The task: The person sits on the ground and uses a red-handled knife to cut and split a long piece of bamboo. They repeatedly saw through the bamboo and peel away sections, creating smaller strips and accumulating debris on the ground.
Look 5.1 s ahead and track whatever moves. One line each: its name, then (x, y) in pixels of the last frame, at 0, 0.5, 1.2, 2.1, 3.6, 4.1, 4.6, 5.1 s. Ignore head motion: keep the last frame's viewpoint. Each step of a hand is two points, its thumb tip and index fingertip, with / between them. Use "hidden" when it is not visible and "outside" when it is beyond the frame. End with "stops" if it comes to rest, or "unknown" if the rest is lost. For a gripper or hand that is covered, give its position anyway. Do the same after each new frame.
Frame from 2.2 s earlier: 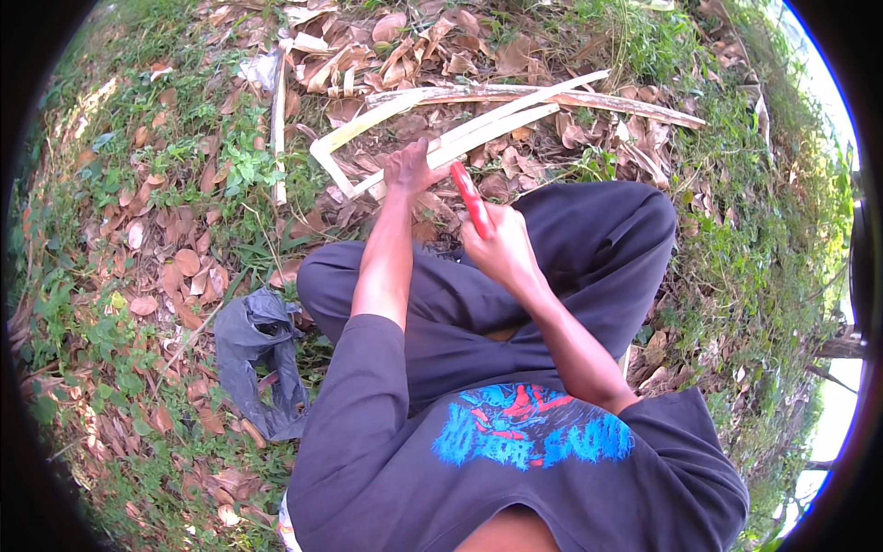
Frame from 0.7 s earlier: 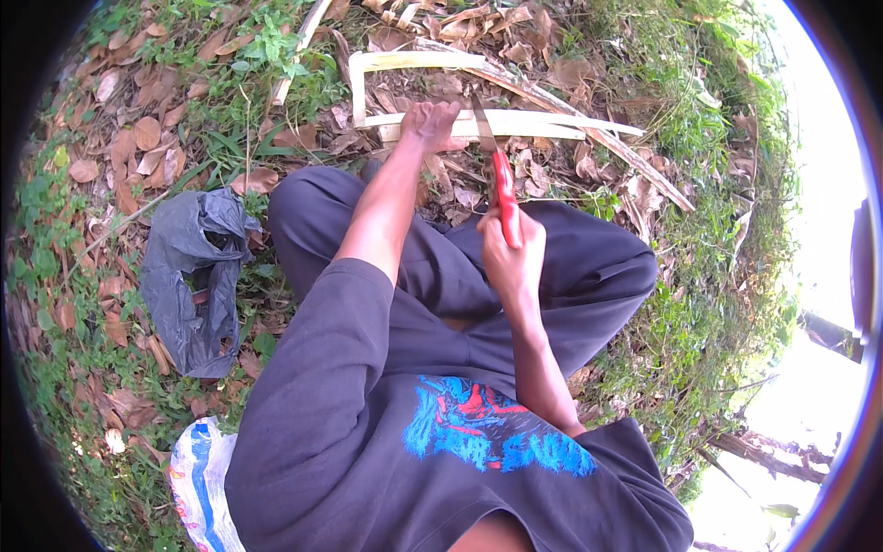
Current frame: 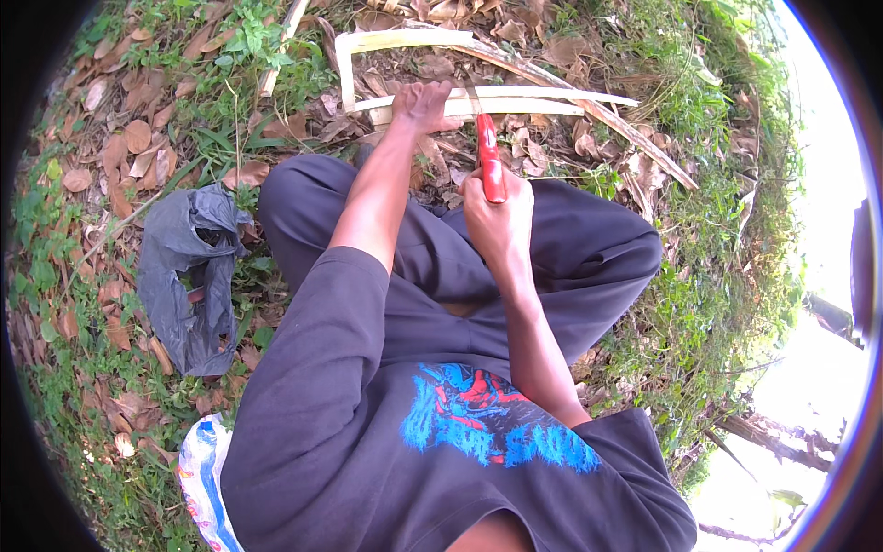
red-handled saw: (484, 128) (498, 148) (505, 159) (499, 122) (639, 229) (562, 189) (515, 163) (554, 142)
long pale bamboo strip with folded end: (448, 94) (451, 96) (450, 98) (444, 97) (446, 14) (447, 65) (444, 86) (445, 86)
left hand: (463, 127)/(440, 96) (458, 127)/(442, 95) (457, 128)/(436, 99) (454, 121)/(434, 98) (468, 26)/(451, 31) (460, 77)/(452, 62) (454, 96)/(451, 71) (454, 95)/(450, 70)
right hand: (477, 177)/(479, 193) (489, 207)/(491, 224) (496, 223)/(491, 231) (485, 173)/(486, 183) (607, 309)/(595, 309) (546, 275)/(535, 276) (507, 235)/(497, 237) (564, 210)/(553, 214)

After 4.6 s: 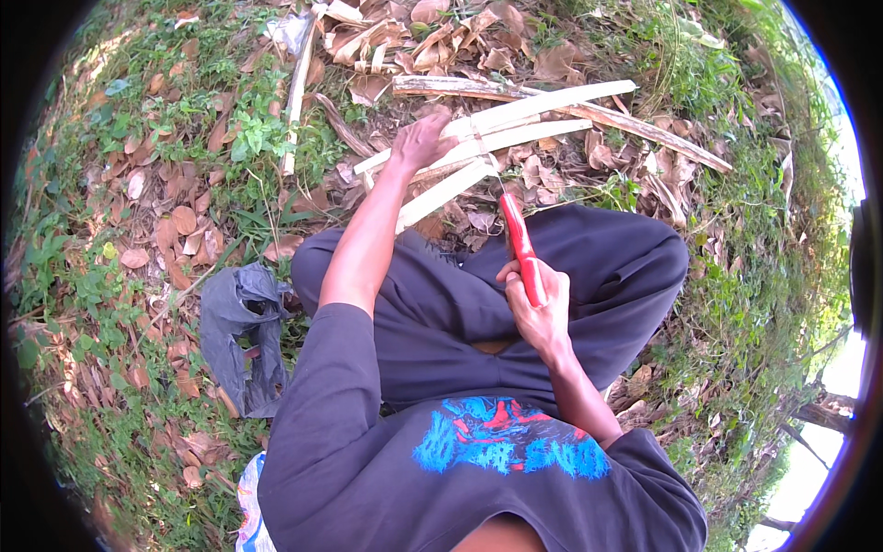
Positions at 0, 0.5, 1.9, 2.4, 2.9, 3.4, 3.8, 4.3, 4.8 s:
red-handled saw: (506, 203) (540, 172) (518, 177) (520, 180) (510, 187) (540, 196) (529, 206) stops
long pale bamboo strip with folded end: (444, 132) (446, 131) (443, 133) (443, 134) (444, 134) (449, 133) (456, 143) stops
left hand: (456, 139)/(448, 115) (456, 138)/(447, 114) (470, 202)/(465, 193) (432, 136)/(420, 123) (441, 140)/(431, 124) (443, 137)/(443, 125) (455, 161)/(443, 135) (454, 169)/(438, 143) (449, 169)/(433, 145)
right hand: (511, 276)/(503, 278) (564, 239)/(554, 245) (542, 229)/(534, 237) (534, 239)/(527, 245) (522, 244)/(514, 249) (557, 262)/(548, 265) (539, 266)/(531, 268) (537, 263)/(529, 266) (547, 275)/(539, 281)

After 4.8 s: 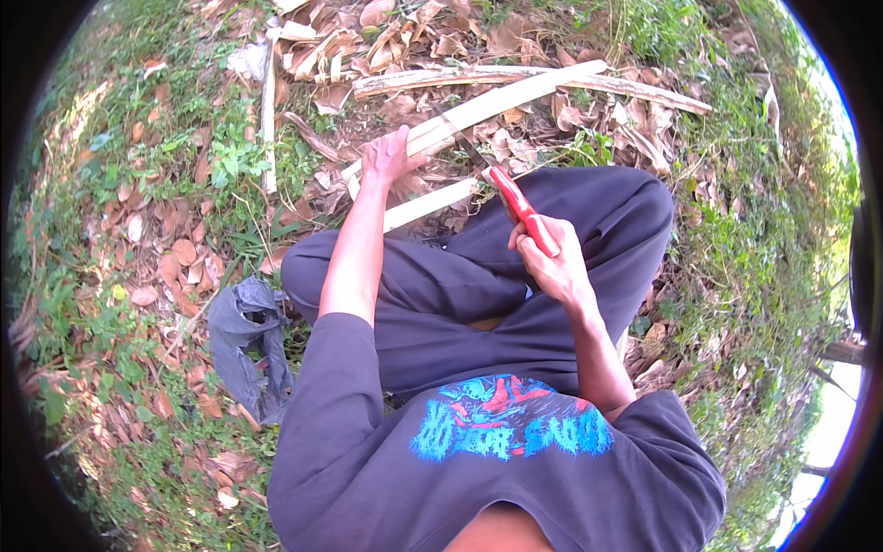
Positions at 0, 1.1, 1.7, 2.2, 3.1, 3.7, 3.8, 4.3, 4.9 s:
red-handled saw: (494, 177) (487, 192) (476, 164) (483, 157) (486, 184) (469, 159) (476, 169) (480, 180) (481, 165)
left hand: (423, 158)/(403, 139) (419, 163)/(400, 143) (420, 141)/(396, 146) (431, 154)/(407, 126) (430, 156)/(409, 138) (435, 150)/(409, 131) (435, 152)/(410, 134) (435, 153)/(414, 134) (427, 144)/(403, 139)
right hand: (521, 240)/(516, 248) (503, 252)/(509, 260) (487, 228)/(493, 235) (499, 214)/(504, 223) (504, 249)/(507, 258) (484, 221)/(489, 228) (491, 230)/(494, 239) (495, 246)/(498, 254) (499, 233)/(500, 239)

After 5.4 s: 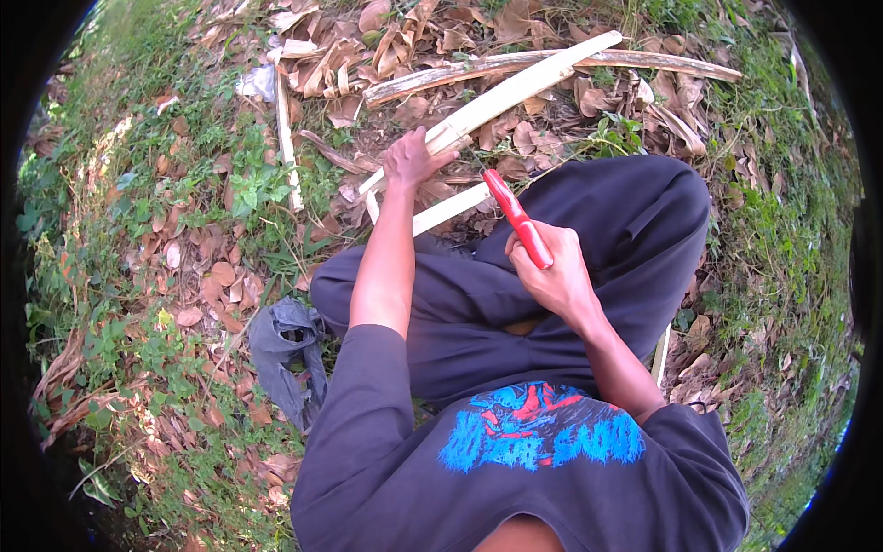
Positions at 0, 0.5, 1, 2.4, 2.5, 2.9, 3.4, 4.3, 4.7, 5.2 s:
red-handled saw: (491, 179) (511, 181) (502, 185) (502, 184) (500, 186) (494, 185) (495, 185) (488, 175) stops
long pale bamboo strip with folded end: (435, 137) (435, 138) (441, 136) (450, 131) (449, 131) (454, 133) (439, 138) stops
left hand: (454, 158)/(423, 142) (458, 156)/(427, 139) (462, 152)/(431, 136) (470, 148)/(438, 133) (470, 149)/(438, 133) (472, 148)/(442, 133) (458, 155)/(431, 140) (442, 147)/(420, 133) (446, 152)/(421, 131) (439, 143)/(419, 146)
right hand: (521, 245)/(517, 249) (547, 247)/(540, 251) (538, 253)/(530, 259) (548, 235)/(544, 243) (545, 237)/(541, 244) (534, 241)/(532, 251) (525, 260)/(519, 264) (510, 243)/(510, 246) (505, 233)/(507, 236) (519, 242)/(521, 247)

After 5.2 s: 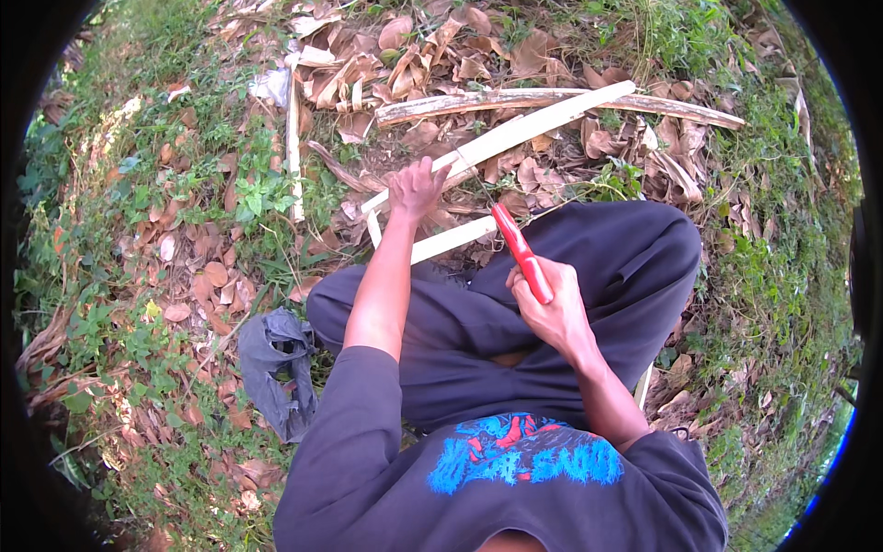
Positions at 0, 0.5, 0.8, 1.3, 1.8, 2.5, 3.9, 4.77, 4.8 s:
red-handled saw: (497, 210) (505, 221) (488, 220) (493, 197) (486, 179) (509, 220) (503, 248) (517, 231) (513, 219)
right hand: (519, 278)/(519, 283) (520, 283)/(521, 291) (505, 286)/(506, 293) (513, 261)/(518, 268) (508, 234)/(513, 244) (524, 286)/(529, 291) (517, 322)/(518, 323) (533, 278)/(530, 286) (537, 279)/(533, 286)

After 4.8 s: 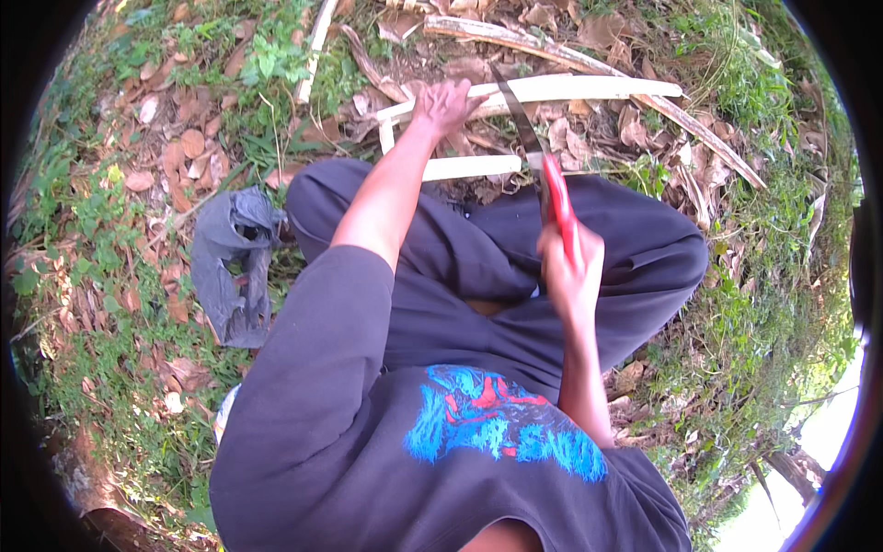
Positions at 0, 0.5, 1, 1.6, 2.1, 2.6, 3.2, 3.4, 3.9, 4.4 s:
red-handled saw: (545, 166) (532, 167) (534, 140) (528, 143) (531, 140) (527, 180) (533, 192) (527, 157) (527, 180) (593, 182)
left hand: (487, 98)/(460, 97) (487, 100)/(463, 93) (492, 94)/(470, 85) (488, 94)/(472, 80) (491, 95)/(477, 78) (491, 96)/(477, 80) (491, 92)/(473, 85) (489, 103)/(475, 84) (492, 96)/(477, 87) (450, 180)/(443, 149)
right hand: (550, 233)/(543, 239) (543, 238)/(534, 249) (552, 189)/(543, 205) (545, 199)/(537, 215) (544, 198)/(535, 211) (534, 246)/(526, 256) (537, 265)/(529, 275) (533, 224)/(525, 232) (530, 254)/(522, 259) (585, 259)/(573, 259)

